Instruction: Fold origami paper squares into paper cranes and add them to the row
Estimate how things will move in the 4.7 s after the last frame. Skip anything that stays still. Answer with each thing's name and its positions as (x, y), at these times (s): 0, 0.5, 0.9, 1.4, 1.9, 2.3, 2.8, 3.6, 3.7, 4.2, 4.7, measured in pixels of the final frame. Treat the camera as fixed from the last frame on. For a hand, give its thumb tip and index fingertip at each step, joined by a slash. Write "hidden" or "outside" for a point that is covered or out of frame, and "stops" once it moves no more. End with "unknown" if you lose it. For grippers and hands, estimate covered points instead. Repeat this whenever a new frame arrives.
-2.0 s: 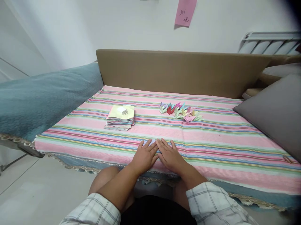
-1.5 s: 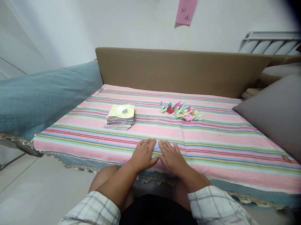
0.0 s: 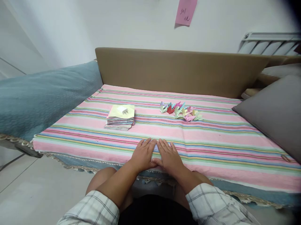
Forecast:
left hand: (156, 162)/(157, 141) (157, 162)/(154, 139) (155, 166)/(157, 148) unknown
right hand: (153, 158)/(157, 142) (153, 158)/(156, 143) (154, 162)/(155, 145) (169, 155)/(171, 147) (150, 156)/(151, 141) (149, 153)/(153, 139) (153, 157)/(157, 142) (166, 154)/(169, 146) (164, 152)/(166, 144) (150, 159)/(153, 143) (151, 158)/(152, 144)

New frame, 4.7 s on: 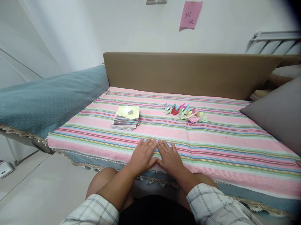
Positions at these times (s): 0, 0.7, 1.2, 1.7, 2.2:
left hand: (155, 156)/(155, 142) (160, 165)/(160, 147) (158, 162)/(160, 147) (158, 164)/(160, 147) (158, 164)/(160, 147)
right hand: (155, 158)/(155, 143) (167, 157)/(170, 147) (151, 153)/(154, 138) (153, 154)/(156, 139) (155, 153)/(158, 142)

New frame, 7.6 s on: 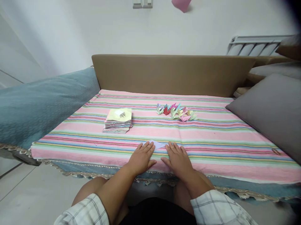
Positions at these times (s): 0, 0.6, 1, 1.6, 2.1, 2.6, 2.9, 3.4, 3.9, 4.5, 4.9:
lavender origami paper: (158, 146) (152, 145) stops
left hand: (156, 162)/(156, 147) (150, 151)/(152, 149) (151, 150)/(151, 149) (150, 148)/(147, 149) (150, 147)/(147, 149) (149, 148)/(147, 149) (149, 148)/(147, 148) (146, 147)/(151, 147) (153, 154)/(158, 151) (153, 154)/(153, 147) (144, 152)/(151, 149)
right hand: (163, 156)/(165, 146) (156, 149)/(154, 148) (155, 149)/(154, 149) (154, 148)/(157, 150) (155, 147)/(157, 150) (153, 147)/(156, 148) (155, 148)/(155, 146) (160, 148)/(157, 146) (159, 148)/(154, 145) stops

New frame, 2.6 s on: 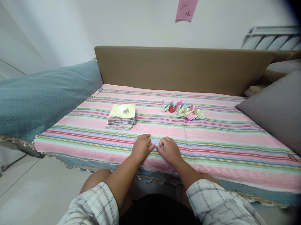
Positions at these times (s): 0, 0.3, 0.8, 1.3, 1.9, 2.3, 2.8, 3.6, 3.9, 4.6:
left hand: (153, 146)/(151, 147) (153, 146)/(151, 146) (150, 145)/(155, 145) (157, 153)/(163, 150) (157, 153)/(158, 145) (148, 151)/(155, 148) (149, 149)/(153, 147) (152, 147)/(151, 149) (152, 146)/(150, 148) (151, 146)/(148, 146)
right hand: (157, 146)/(161, 147) (160, 146)/(160, 145) (165, 147)/(161, 145) (163, 147)/(158, 143) (162, 147)/(157, 147) (164, 146)/(158, 146) (157, 150)/(156, 148) (157, 145)/(157, 148) stops

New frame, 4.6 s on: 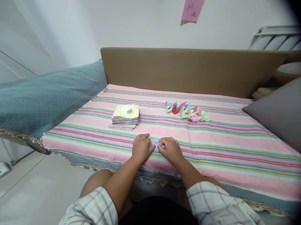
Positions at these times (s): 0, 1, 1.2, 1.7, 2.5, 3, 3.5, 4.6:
left hand: (153, 146)/(151, 147) (153, 148)/(157, 149) (153, 148)/(158, 148) (152, 148)/(157, 149) (143, 148)/(149, 148) (154, 159)/(158, 145) (154, 159)/(158, 146) (153, 147)/(156, 147)
right hand: (161, 146)/(161, 147) (166, 147)/(158, 146) (165, 151)/(156, 147) (169, 149)/(163, 148) (154, 161)/(154, 145) (154, 161)/(154, 145) (166, 154)/(165, 144) (159, 149)/(156, 147)

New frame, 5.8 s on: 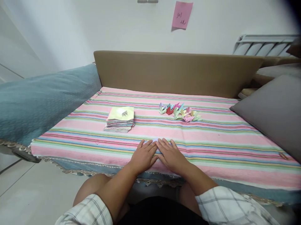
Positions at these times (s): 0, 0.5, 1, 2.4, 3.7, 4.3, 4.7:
left hand: (158, 157)/(160, 146) (157, 157)/(158, 149) (156, 153)/(157, 148) (156, 145)/(153, 147) (152, 145)/(157, 144) (152, 147)/(157, 146) (144, 146)/(149, 144)
right hand: (159, 154)/(156, 142) (166, 158)/(167, 144) (161, 149)/(160, 147) (161, 143)/(163, 147) (166, 150)/(159, 147) (158, 156)/(156, 143) (158, 156)/(156, 144)

